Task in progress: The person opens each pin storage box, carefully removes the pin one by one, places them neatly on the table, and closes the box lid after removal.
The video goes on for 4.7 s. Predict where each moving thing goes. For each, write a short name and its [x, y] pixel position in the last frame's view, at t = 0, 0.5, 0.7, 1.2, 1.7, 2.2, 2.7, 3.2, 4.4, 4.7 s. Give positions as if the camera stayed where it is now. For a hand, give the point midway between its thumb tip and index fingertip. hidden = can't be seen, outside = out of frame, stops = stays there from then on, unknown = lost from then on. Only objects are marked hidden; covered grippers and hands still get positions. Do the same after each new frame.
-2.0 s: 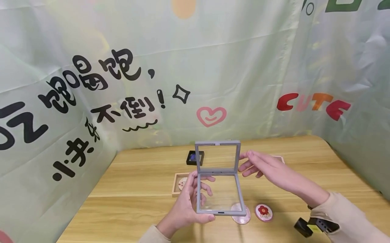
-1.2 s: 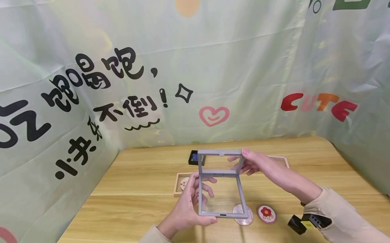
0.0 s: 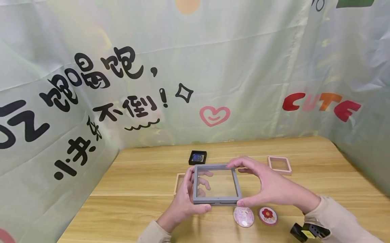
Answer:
large gray frame box: [217, 184] [215, 182] [217, 178] [219, 175] [221, 176] [227, 177] [230, 174] [237, 167] [250, 161] [251, 161]
left hand: [211, 186] [208, 181] [208, 180] [212, 182] [214, 184] [219, 184] [223, 182] [219, 180] stops
right hand: [236, 186] [235, 187] [236, 185] [237, 181] [237, 182] [232, 181] [234, 177] [242, 170] [253, 163] [256, 163]

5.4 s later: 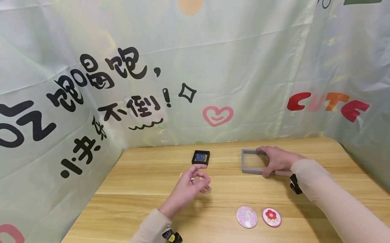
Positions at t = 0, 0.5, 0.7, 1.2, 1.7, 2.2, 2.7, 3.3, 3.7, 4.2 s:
left hand: [212, 175] [206, 166] [206, 162] [206, 153] [205, 152] [202, 153] [206, 161] stops
right hand: [264, 164] [265, 164] [265, 164] [267, 164] [261, 160] [233, 151] [221, 155] [217, 158] [213, 159] [213, 161]

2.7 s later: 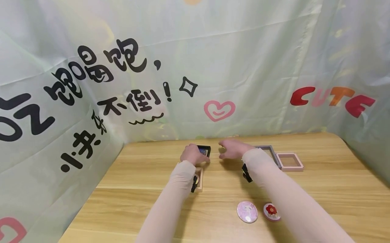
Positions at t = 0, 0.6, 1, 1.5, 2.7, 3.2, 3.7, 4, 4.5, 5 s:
small black frame box: [204, 153] [204, 152] [204, 152] [204, 152] [204, 153] [205, 154] [207, 152] [211, 151] [218, 159] [221, 168]
round dark blue pin: [204, 152] [204, 152] [204, 152] [204, 152] [204, 153] [204, 153] [206, 152] [210, 152] [218, 158] [221, 166]
left hand: [206, 157] [207, 159] [206, 158] [207, 158] [207, 159] [207, 160] [210, 158] [214, 157] [221, 163] [222, 171]
right hand: [222, 150] [218, 153] [214, 154] [214, 156] [215, 159] [217, 162] [220, 160] [223, 152] [226, 156] [225, 168]

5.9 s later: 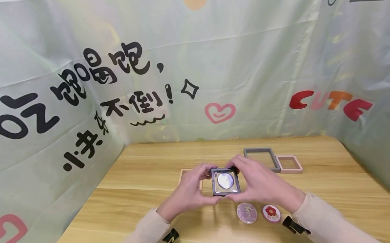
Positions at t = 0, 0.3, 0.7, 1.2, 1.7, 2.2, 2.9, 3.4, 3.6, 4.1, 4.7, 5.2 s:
small black frame box: [225, 182] [226, 189] [224, 194] [225, 194] [225, 193] [226, 197] [226, 197] [227, 198] [227, 199] [228, 197] [230, 196] [227, 191]
round dark blue pin: [225, 180] [226, 188] [224, 193] [225, 193] [225, 193] [226, 195] [227, 194] [226, 197] [227, 197] [228, 198] [231, 201] [228, 197]
left hand: [223, 184] [224, 191] [225, 198] [225, 198] [225, 197] [224, 200] [226, 200] [226, 201] [226, 200] [228, 203] [230, 207] [228, 204]
right hand: [230, 185] [229, 192] [228, 198] [227, 199] [227, 198] [228, 199] [231, 196] [231, 190] [231, 188] [234, 186] [236, 182] [240, 179]

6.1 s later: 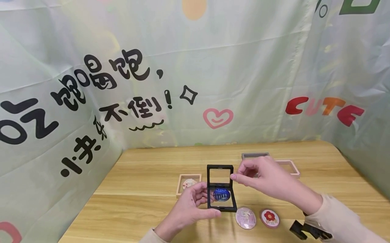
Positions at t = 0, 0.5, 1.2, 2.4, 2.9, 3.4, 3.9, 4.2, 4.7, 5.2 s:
small black frame box: [221, 188] [220, 186] [220, 187] [219, 187] [219, 187] [218, 187] [211, 185] [207, 183] stops
round dark blue pin: [221, 194] [220, 192] [220, 194] [217, 196] [217, 196] [218, 197] [224, 195] [228, 194] [233, 196] [230, 209]
left hand: [222, 201] [221, 198] [221, 198] [221, 199] [220, 199] [218, 199] [212, 197] [208, 195] stops
right hand: [238, 181] [224, 195] [219, 199] [217, 200] [216, 200] [215, 201] [222, 198] [225, 197] [230, 198] [228, 213]

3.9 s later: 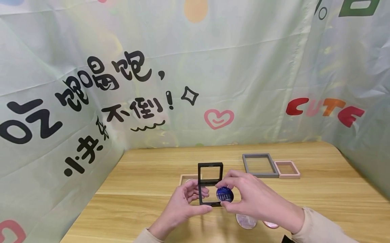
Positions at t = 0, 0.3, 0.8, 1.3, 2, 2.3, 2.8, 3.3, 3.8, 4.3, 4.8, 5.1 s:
small black frame box: [211, 184] [208, 183] [206, 182] [206, 181] [209, 181] [210, 181] [211, 181] [213, 183] [218, 186] [218, 187] [218, 191] [217, 192]
round dark blue pin: [225, 194] [228, 194] [233, 195] [230, 209] [228, 213] stops
right hand: [223, 198] [225, 196] [230, 197] [228, 213] [227, 220] [227, 220] [228, 219] [232, 174] [227, 173] [225, 175] [226, 179] [225, 185]

